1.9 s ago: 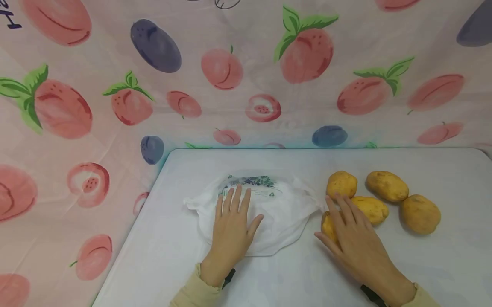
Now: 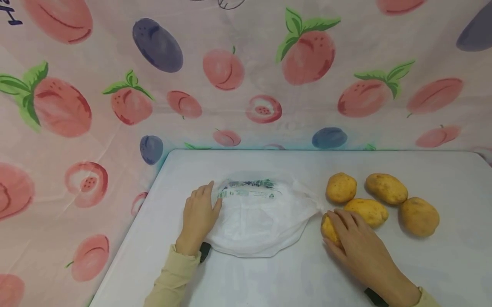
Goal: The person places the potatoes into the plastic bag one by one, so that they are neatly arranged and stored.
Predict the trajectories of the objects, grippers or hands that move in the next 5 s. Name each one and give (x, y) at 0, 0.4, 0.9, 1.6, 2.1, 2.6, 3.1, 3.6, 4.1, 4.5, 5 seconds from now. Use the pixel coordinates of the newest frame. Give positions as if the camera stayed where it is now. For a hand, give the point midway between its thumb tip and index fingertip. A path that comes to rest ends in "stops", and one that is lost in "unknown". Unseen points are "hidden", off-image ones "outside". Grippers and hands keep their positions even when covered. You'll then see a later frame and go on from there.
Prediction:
oval yellow potato: (330, 229) (331, 229) (332, 227) (334, 220) (328, 214) (320, 209) (306, 206) (289, 204) (277, 203) (268, 201) (259, 201)
right hand: (327, 226) (328, 226) (328, 225) (328, 216) (323, 212) (314, 208) (301, 205) (286, 204) (272, 203) (263, 202) (254, 202)

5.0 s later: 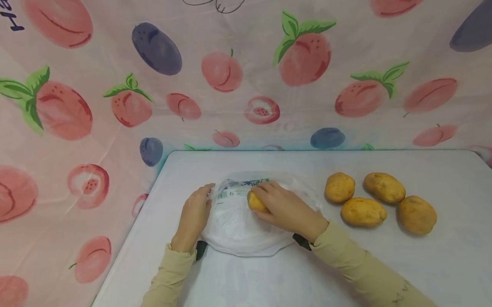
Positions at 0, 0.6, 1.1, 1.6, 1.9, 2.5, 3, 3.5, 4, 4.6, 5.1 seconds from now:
oval yellow potato: (258, 201) (247, 200) (240, 199) (237, 195) (235, 193) (233, 189) (233, 189) (233, 189) (236, 189) stops
right hand: (253, 202) (244, 200) (237, 199) (233, 194) (232, 193) (230, 188) (230, 186) (231, 188) (236, 189) (249, 191) (260, 191)

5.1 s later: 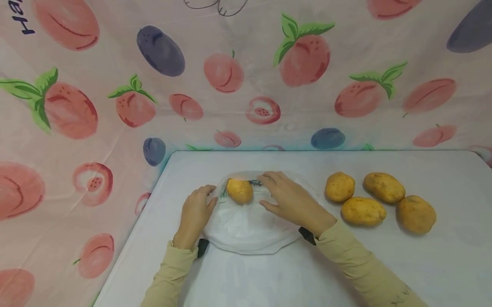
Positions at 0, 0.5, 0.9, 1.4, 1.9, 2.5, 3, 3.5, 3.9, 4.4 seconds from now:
long yellow potato: (363, 211) (363, 211) (363, 211) (363, 211) (363, 211) (363, 211) (363, 211) (353, 210) (355, 209) (353, 203)
right hand: (260, 190) (274, 193) (287, 193) (303, 194) (321, 198) (341, 203) (348, 207) (351, 211) (351, 210) (348, 205)

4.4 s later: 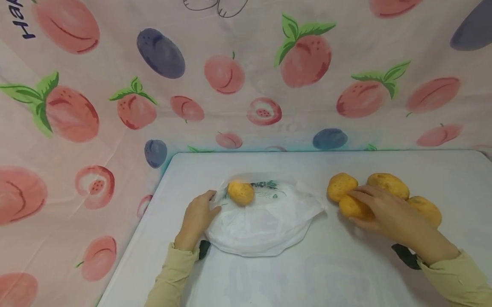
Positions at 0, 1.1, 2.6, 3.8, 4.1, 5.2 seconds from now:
long yellow potato: (356, 207) (336, 201) (285, 197) (266, 191) (263, 188) (258, 182)
right hand: (351, 206) (324, 199) (279, 197) (265, 192) (263, 188) (260, 181)

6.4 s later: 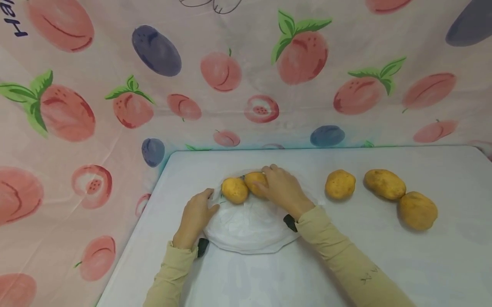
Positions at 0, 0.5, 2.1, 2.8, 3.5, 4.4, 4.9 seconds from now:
right hand: (260, 179) (271, 179) (311, 176) (327, 176) (335, 178) stops

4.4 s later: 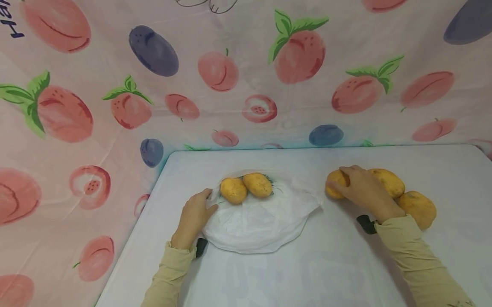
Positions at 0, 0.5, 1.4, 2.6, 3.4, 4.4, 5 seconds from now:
small round yellow potato: (337, 184) (338, 185) (336, 178) (320, 167) (298, 176) (283, 190) (279, 193)
right hand: (334, 176) (334, 178) (330, 171) (315, 163) (291, 174) (274, 189) (273, 193)

